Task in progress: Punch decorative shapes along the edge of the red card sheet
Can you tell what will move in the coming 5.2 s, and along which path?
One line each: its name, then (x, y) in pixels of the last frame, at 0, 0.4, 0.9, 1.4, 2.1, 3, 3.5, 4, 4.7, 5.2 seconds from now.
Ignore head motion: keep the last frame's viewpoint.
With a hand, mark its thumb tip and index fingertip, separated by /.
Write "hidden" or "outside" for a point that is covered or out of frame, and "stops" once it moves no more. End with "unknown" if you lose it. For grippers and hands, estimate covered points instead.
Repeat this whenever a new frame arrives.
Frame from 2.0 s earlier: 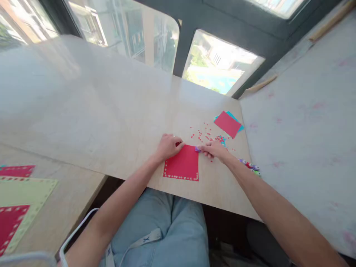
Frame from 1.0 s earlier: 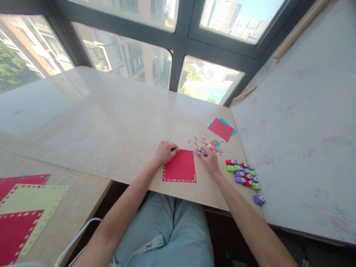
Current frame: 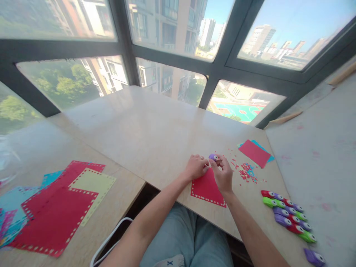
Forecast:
purple craft punch: (213, 157) (175, 158) (141, 151) stops
green craft punch: (269, 201) (269, 201) (269, 201) (269, 201) (269, 200) (228, 177) (228, 175) stops
right hand: (211, 160)/(214, 156) (171, 162)/(172, 160) (150, 166)/(148, 154) (197, 163)/(194, 158) (265, 202)/(273, 195) (233, 182)/(227, 170) (231, 178)/(228, 171) stops

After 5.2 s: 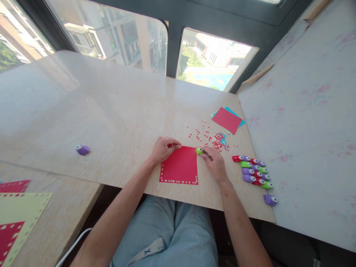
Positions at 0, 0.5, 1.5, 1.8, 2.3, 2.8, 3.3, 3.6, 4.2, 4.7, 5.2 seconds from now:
green craft punch: (200, 151) (197, 153) stops
right hand: (203, 153)/(199, 147) (200, 156)/(197, 149) (198, 161)/(197, 155) (199, 160)/(197, 154) (199, 158)/(197, 151) (199, 157)/(196, 151) (206, 152)/(206, 155) (199, 152)/(205, 159) (193, 153)/(203, 159) stops

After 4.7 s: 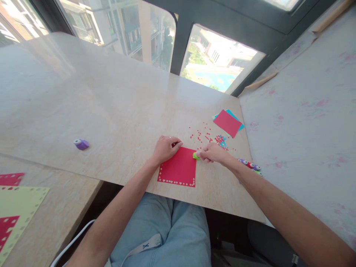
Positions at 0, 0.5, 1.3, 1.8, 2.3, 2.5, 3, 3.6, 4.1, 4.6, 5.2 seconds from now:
green craft punch: (196, 156) (196, 155) (196, 155) (196, 156) (217, 153) (213, 155) (203, 146) (145, 138) (116, 143) (90, 140) (90, 140)
right hand: (196, 154)/(204, 160) (196, 155)/(203, 159) (196, 154)/(203, 160) (195, 160)/(195, 153) (218, 152)/(216, 154) (216, 155)/(213, 156) (207, 146)/(205, 145) (143, 140)/(145, 136) (116, 146)/(113, 143) (137, 157)/(137, 149) (201, 156)/(209, 145)

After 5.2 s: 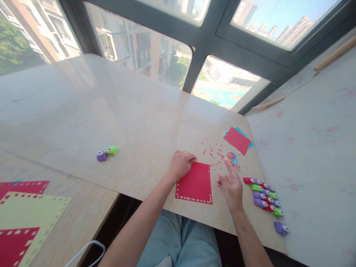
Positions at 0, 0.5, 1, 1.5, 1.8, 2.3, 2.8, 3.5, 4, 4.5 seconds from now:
red craft punch: (249, 181) (249, 181) (246, 178) (240, 177) (233, 183) (218, 172) (213, 167) (211, 168) (210, 170) (209, 172)
right hand: (217, 172)/(224, 161) (249, 194)/(247, 186) (243, 184)/(243, 177) (242, 180)/(243, 176) (233, 182)/(232, 182) (222, 176)/(217, 168) (217, 170)/(213, 164) (216, 172)/(213, 165) (214, 175)/(212, 168) (213, 176)/(211, 169)

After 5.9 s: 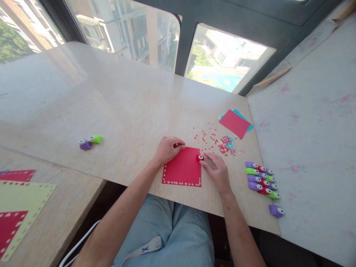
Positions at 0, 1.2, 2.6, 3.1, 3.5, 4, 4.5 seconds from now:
red craft punch: (200, 158) (198, 158) (197, 156) (213, 147) (209, 147) (212, 140) (199, 138)
right hand: (203, 161)/(204, 154) (199, 156)/(209, 162) (200, 158)/(203, 152) (211, 146)/(212, 147) (210, 148)/(210, 146) (213, 140)/(210, 141) (200, 139)/(202, 139)

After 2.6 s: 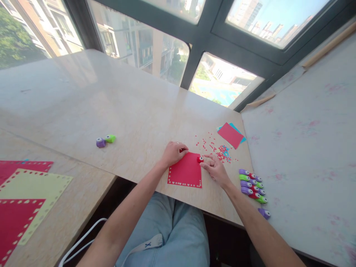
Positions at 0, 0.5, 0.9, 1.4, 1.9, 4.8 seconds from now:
red craft punch: (200, 159) (214, 153) (211, 152) (213, 147) (203, 145) (129, 136)
right hand: (202, 162)/(204, 158) (212, 153)/(212, 154) (211, 153)/(210, 153) (214, 147)/(211, 148) (203, 146)/(204, 145) unknown

